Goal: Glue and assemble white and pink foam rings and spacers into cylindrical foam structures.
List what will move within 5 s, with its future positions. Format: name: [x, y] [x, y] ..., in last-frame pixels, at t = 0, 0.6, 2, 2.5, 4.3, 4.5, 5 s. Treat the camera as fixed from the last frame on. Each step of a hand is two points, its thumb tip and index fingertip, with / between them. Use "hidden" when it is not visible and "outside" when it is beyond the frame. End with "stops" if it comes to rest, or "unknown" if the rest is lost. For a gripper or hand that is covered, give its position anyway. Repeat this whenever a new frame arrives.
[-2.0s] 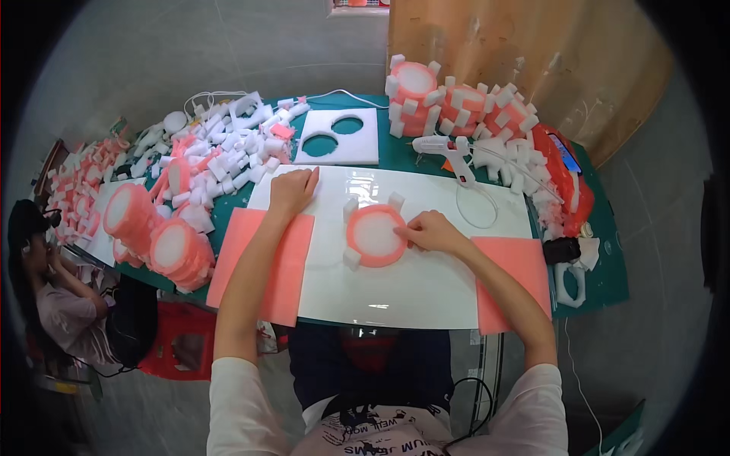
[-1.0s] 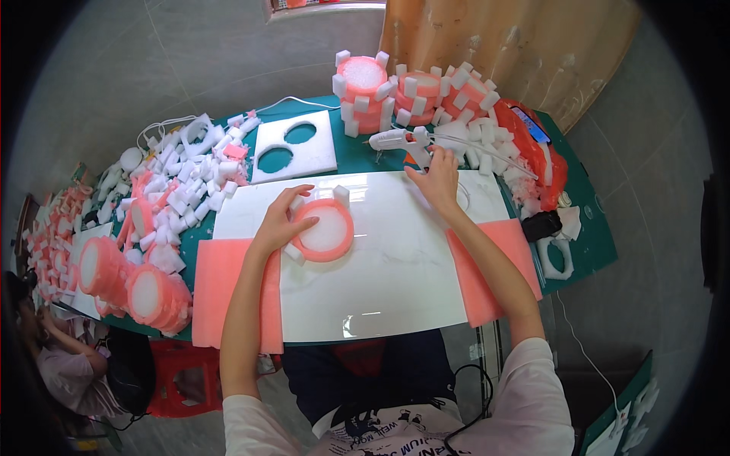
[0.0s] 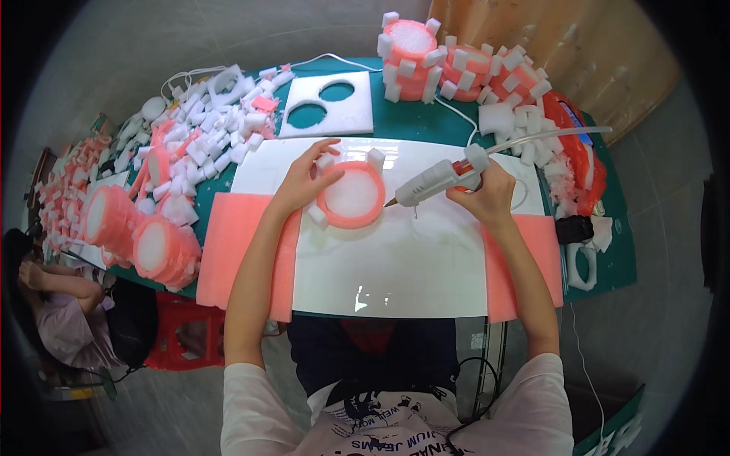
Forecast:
pink foam ring with white disc and spacers: [350, 194] [350, 194] [350, 195] [349, 194] [346, 206] [339, 203] [341, 195]
white hot glue gun: [447, 178] [432, 186] [439, 180] [441, 159] [461, 115] stops
white foam spacer block: hidden hidden hidden hidden hidden [224, 133] [234, 88]
white foam spacer block: hidden hidden hidden hidden hidden [216, 141] [234, 115]
left hand: [341, 177]/[339, 143] [343, 184]/[339, 143] [344, 184]/[340, 144] [343, 184]/[341, 144] [365, 186]/[361, 141] [366, 182]/[363, 142] [354, 180]/[350, 140]
right hand: [450, 186]/[464, 158] [445, 193]/[453, 170] [445, 189]/[455, 163] [444, 172]/[462, 153] [228, 143]/[215, 136] [225, 141]/[219, 134] [236, 80]/[244, 72]

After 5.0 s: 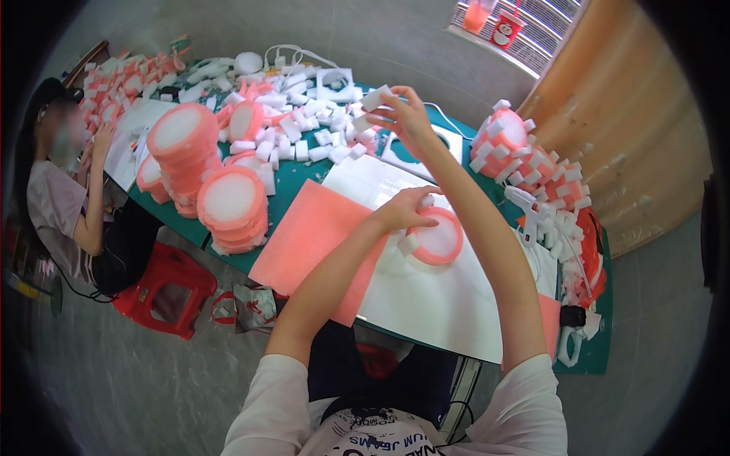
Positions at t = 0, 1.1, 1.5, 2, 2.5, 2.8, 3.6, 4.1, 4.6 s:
white foam spacer block: [375, 99] [424, 141] [490, 223] [459, 267] [452, 266] [451, 267] [449, 263] stops
white foam spacer block: [363, 122] [396, 165] [386, 167] [406, 196] [405, 200] stops
left hand: [434, 227]/[441, 192] [406, 169]/[402, 152] [397, 177]/[398, 166] [422, 219]/[424, 190] [423, 220]/[418, 197] [424, 220]/[419, 197] [424, 209]/[415, 198] [417, 215]/[412, 198] [417, 217]/[414, 200]
right hand: [384, 94]/[387, 91] [428, 141]/[435, 137] [492, 235]/[490, 214] [473, 270]/[466, 265] [464, 267]/[459, 261] [461, 266]/[461, 265] [456, 263]/[458, 261] [449, 270]/[447, 255] [447, 273]/[443, 256]

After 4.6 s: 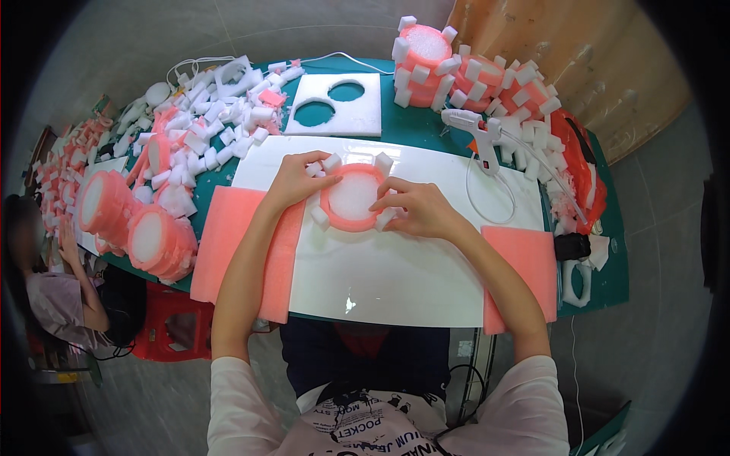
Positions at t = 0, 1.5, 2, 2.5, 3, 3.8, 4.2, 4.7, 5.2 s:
left hand: [336, 179]/[332, 161] [329, 170]/[327, 159] [332, 176]/[328, 157] [323, 152]/[325, 157] [329, 147]/[319, 167] stops
right hand: [389, 231]/[376, 214] [385, 230]/[376, 214] [385, 230]/[376, 215] [385, 227]/[376, 212] [382, 228]/[373, 210] [383, 229]/[376, 209] [382, 231]/[365, 205] stops

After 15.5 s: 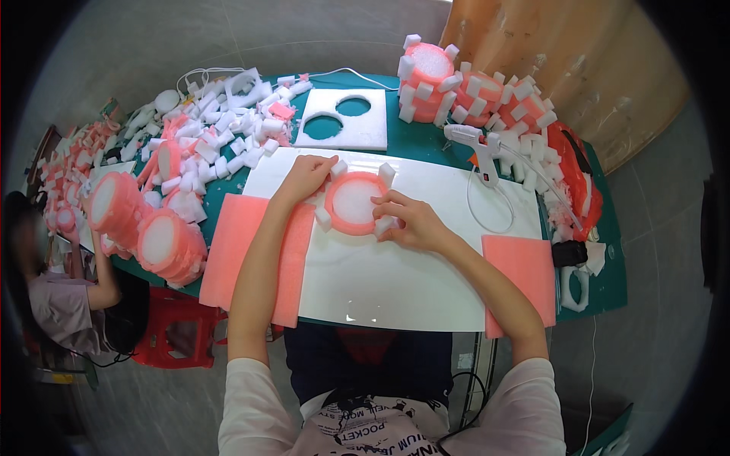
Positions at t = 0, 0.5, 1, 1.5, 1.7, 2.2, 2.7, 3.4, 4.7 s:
right hand: [383, 241]/[379, 221] [383, 241]/[379, 221] [382, 242]/[380, 222] [382, 242]/[379, 222] [382, 242]/[379, 222] [382, 242]/[381, 222] [381, 240]/[374, 209] [382, 240]/[375, 213] [383, 236]/[359, 211]

